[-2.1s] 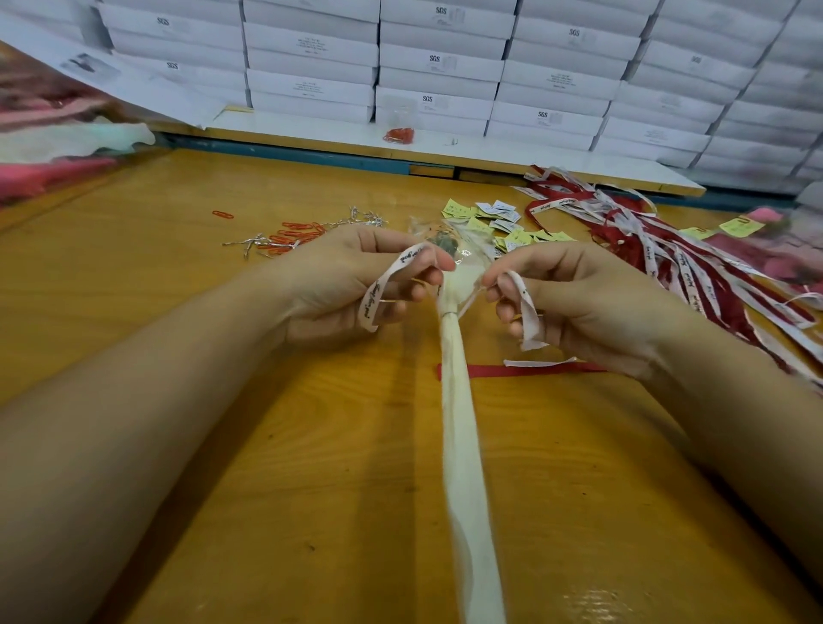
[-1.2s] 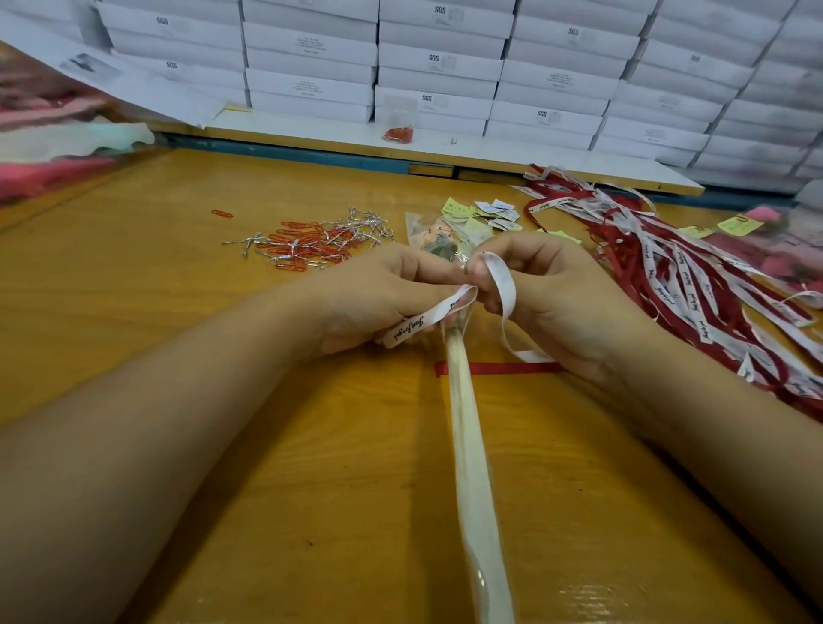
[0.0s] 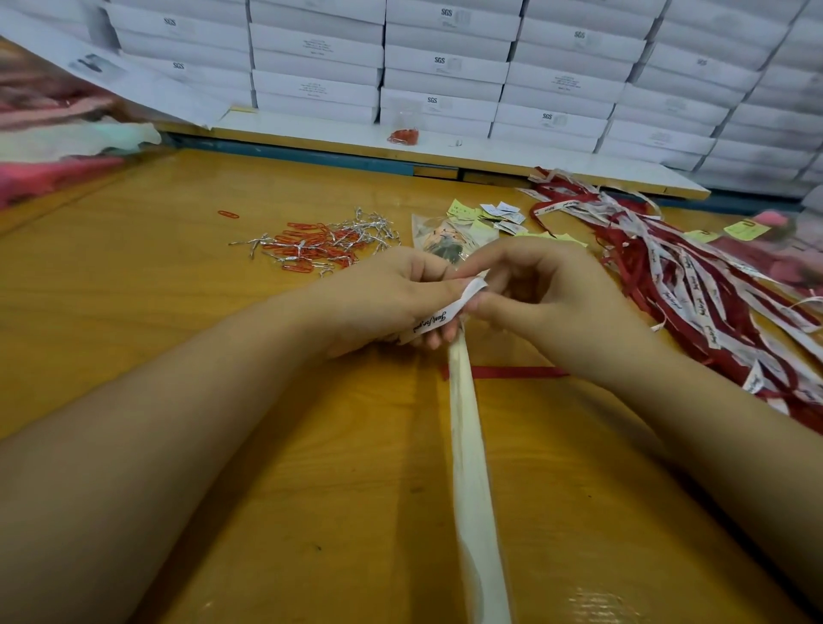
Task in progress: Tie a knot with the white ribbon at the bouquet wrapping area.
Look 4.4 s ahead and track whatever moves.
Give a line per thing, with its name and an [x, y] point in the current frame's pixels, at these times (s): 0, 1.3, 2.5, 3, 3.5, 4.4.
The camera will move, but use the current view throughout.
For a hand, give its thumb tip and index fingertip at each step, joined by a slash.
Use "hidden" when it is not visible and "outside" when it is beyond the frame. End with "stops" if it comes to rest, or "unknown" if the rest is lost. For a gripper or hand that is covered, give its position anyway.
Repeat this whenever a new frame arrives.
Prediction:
white printed ribbon: [469, 291] [462, 296] [461, 296] [454, 305] [451, 314] [468, 294]
left hand: [469, 285]/[471, 323] [468, 276]/[470, 290] [448, 264]/[454, 283] [347, 194]/[364, 200] [353, 153]/[361, 112] [484, 302]/[465, 333]
right hand: [461, 296]/[451, 278] [476, 294]/[477, 284] [474, 281]/[476, 293] [463, 296]/[462, 304] [461, 291]/[459, 302] [473, 279]/[470, 293]

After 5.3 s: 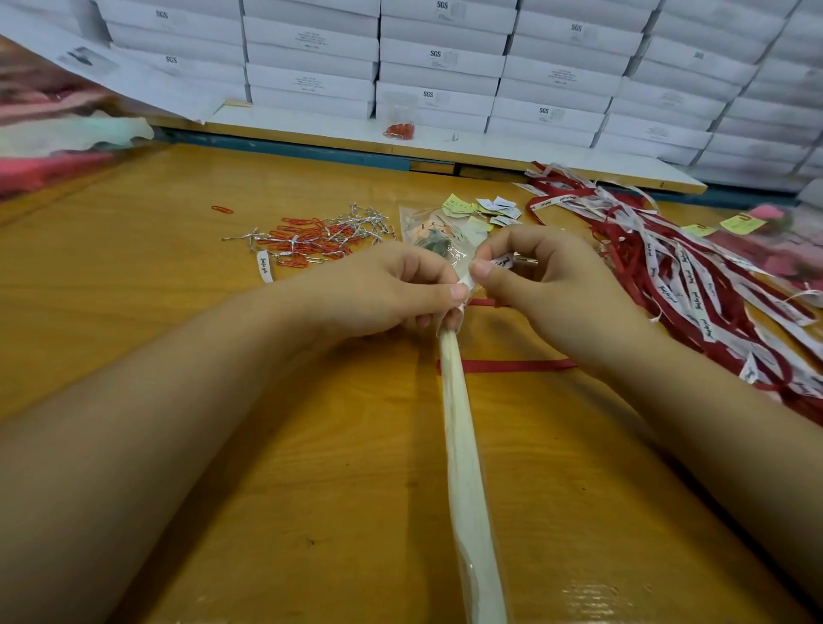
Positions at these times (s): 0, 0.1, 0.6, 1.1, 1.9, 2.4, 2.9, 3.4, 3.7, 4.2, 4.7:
wrapped orange rose bouquet: [447, 333] [448, 333] [450, 339] [440, 335] [447, 323] [451, 317] [443, 304] [436, 313] [430, 312] [427, 313] [440, 316]
white printed ribbon: [464, 283] [461, 278] [454, 292] [444, 313] [449, 300] [460, 284] [458, 276] [447, 300] [448, 289] [443, 296] [440, 297]
left hand: [468, 293]/[466, 326] [466, 291]/[463, 326] [456, 292]/[454, 272] [469, 285]/[468, 292] [458, 275]/[455, 290] [458, 268]/[461, 263] [451, 273]/[456, 261] [433, 273]/[440, 272] [438, 274]/[444, 272] [423, 263]/[433, 267] [433, 275]/[443, 277]
right hand: [469, 261]/[465, 266] [466, 264]/[459, 245] [445, 318]/[440, 274] [441, 337]/[434, 307] [449, 300]/[443, 297] [440, 296]/[450, 289] [459, 294]/[446, 297] [504, 233]/[535, 284] [479, 295]/[487, 280] [516, 292]/[533, 297] [476, 337]/[449, 280]

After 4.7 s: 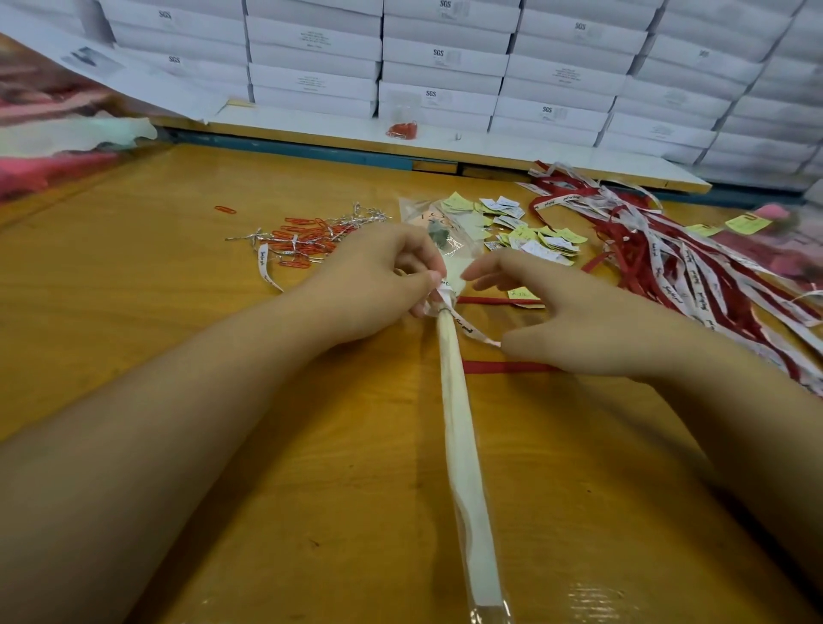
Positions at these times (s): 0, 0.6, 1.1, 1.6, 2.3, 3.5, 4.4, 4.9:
wrapped orange rose bouquet: [445, 316] [441, 317] [448, 311] [452, 322] [452, 325] [458, 332] [468, 338] [456, 341]
white printed ribbon: [445, 297] [449, 298] [450, 296] [451, 313] [451, 316] [463, 321] [477, 293] [470, 308]
left hand: [437, 275]/[448, 276] [456, 273]/[462, 273] [436, 287]/[443, 285] [417, 303]/[425, 299] [438, 301]/[424, 318] [457, 275]/[457, 277] [489, 310]/[494, 330] [482, 307]/[475, 272]
right hand: [481, 338]/[454, 280] [456, 284]/[460, 285] [482, 292]/[482, 305] [495, 320]/[495, 334] [461, 314]/[472, 334] [497, 306]/[499, 319] [490, 288]/[466, 242] [492, 307]/[498, 273]

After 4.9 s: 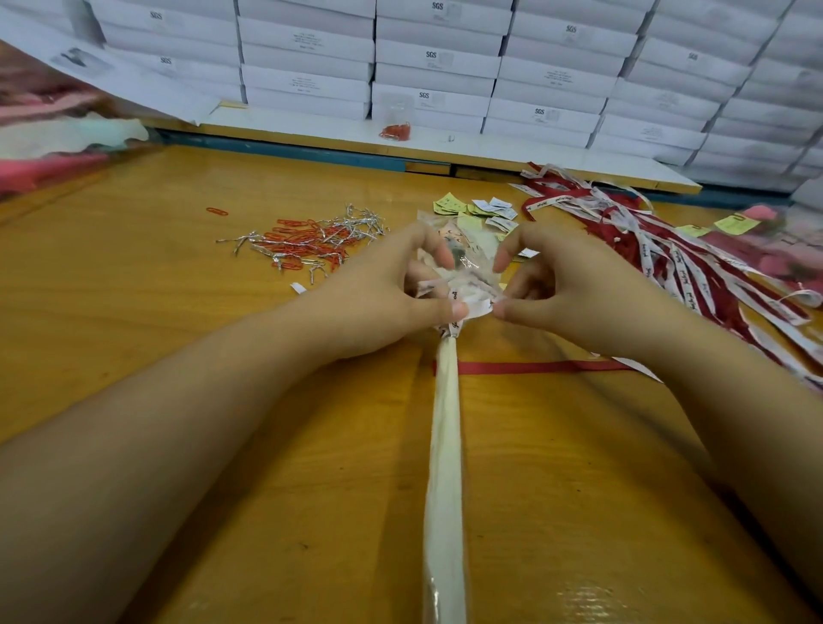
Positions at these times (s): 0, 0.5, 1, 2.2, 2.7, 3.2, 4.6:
white printed ribbon: [462, 309] [465, 303] [464, 298] [459, 306] [451, 306] [443, 315] [455, 310]
left hand: [474, 308]/[466, 273] [465, 305]/[488, 247] [465, 289]/[499, 282] [468, 303]/[467, 318] [462, 285]/[454, 296] [460, 277]/[455, 296] [469, 288]/[464, 312]
right hand: [483, 307]/[489, 274] [523, 312]/[550, 342] [469, 299]/[462, 278] [451, 331]/[462, 291] [469, 332]/[469, 338] [444, 326]/[437, 321] [439, 319]/[450, 266]

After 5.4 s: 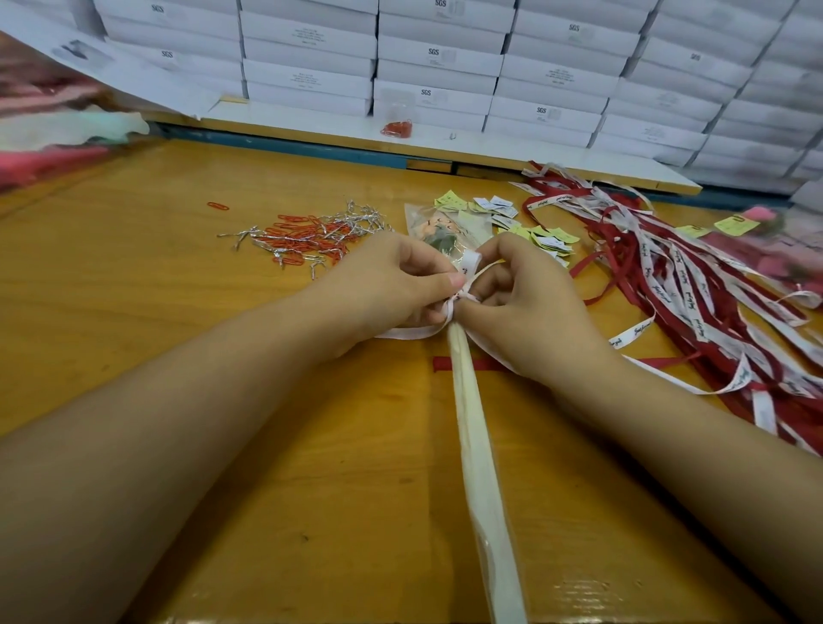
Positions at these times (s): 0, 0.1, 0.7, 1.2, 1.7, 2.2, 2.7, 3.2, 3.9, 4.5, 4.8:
wrapped orange rose bouquet: [457, 331] [461, 333] [457, 338] [450, 328] [440, 321] [441, 314] [452, 310] [461, 312] [455, 304] [450, 312] [449, 312]
white printed ribbon: [459, 299] [461, 302] [458, 303] [451, 305] [442, 299] [441, 294] [448, 289] [456, 297] [448, 290] [444, 299] [444, 299]
left hand: [460, 281]/[470, 294] [450, 294]/[472, 295] [450, 304]/[460, 303] [451, 288]/[455, 294] [438, 259]/[444, 267] [405, 259]/[421, 275] [434, 299]/[442, 285] [432, 257]/[432, 273] [396, 270]/[403, 281] [410, 285]/[400, 285] [414, 243]/[403, 255]
right hand: [448, 303]/[463, 270] [452, 306]/[464, 269] [436, 321]/[446, 291] [464, 283]/[462, 291] [465, 287]/[459, 294] [473, 290]/[463, 288] [475, 283]/[465, 273] [464, 299]/[460, 312] [486, 289]/[475, 297] [460, 314]/[464, 289] [488, 271]/[479, 262]

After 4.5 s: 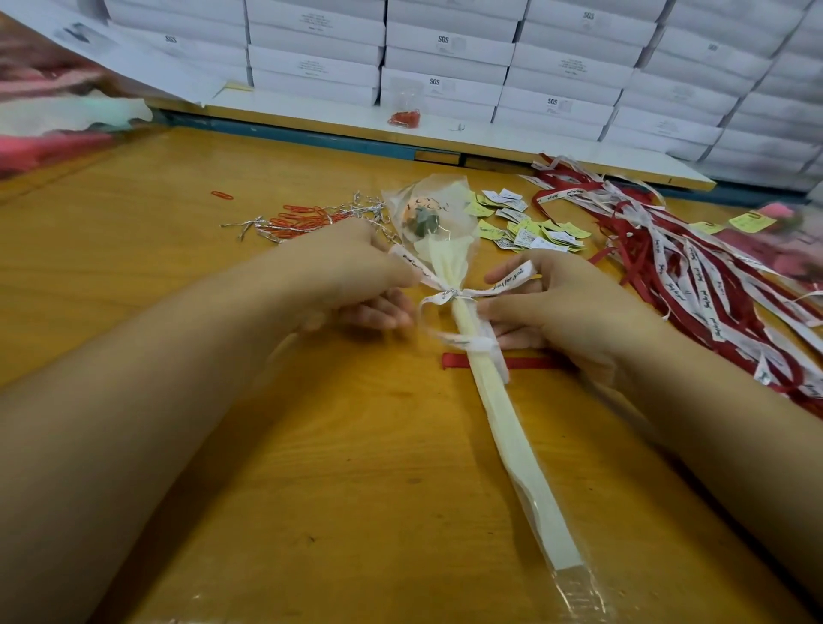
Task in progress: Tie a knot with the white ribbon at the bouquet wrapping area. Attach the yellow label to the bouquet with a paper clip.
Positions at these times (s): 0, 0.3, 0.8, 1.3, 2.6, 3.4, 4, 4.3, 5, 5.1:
wrapped orange rose bouquet: [460, 306] [460, 306] [475, 301] [512, 322] [541, 428] [541, 427] [548, 431] [569, 450] [578, 470] [578, 470]
white printed ribbon: [455, 293] [456, 293] [473, 286] [504, 308] [613, 554] stops
yellow paper label: hidden hidden hidden hidden [525, 291] [521, 292] [516, 211] [450, 256] [452, 263] [452, 263]
left hand: [420, 278]/[410, 278] [425, 235]/[413, 247] [470, 280]/[458, 287] [506, 271]/[477, 296] [405, 238]/[402, 200] [412, 243]/[433, 240] [428, 241]/[441, 246] [442, 210]/[463, 234] [454, 240]/[465, 234] [453, 241]/[463, 233]
right hand: [471, 309]/[476, 283] [501, 265]/[491, 255] [485, 245]/[488, 261] [482, 298]/[511, 272] [503, 278]/[520, 275] [514, 301]/[523, 287] [527, 221]/[529, 214] [457, 225]/[452, 217] [466, 226]/[465, 233] [464, 226]/[463, 234]

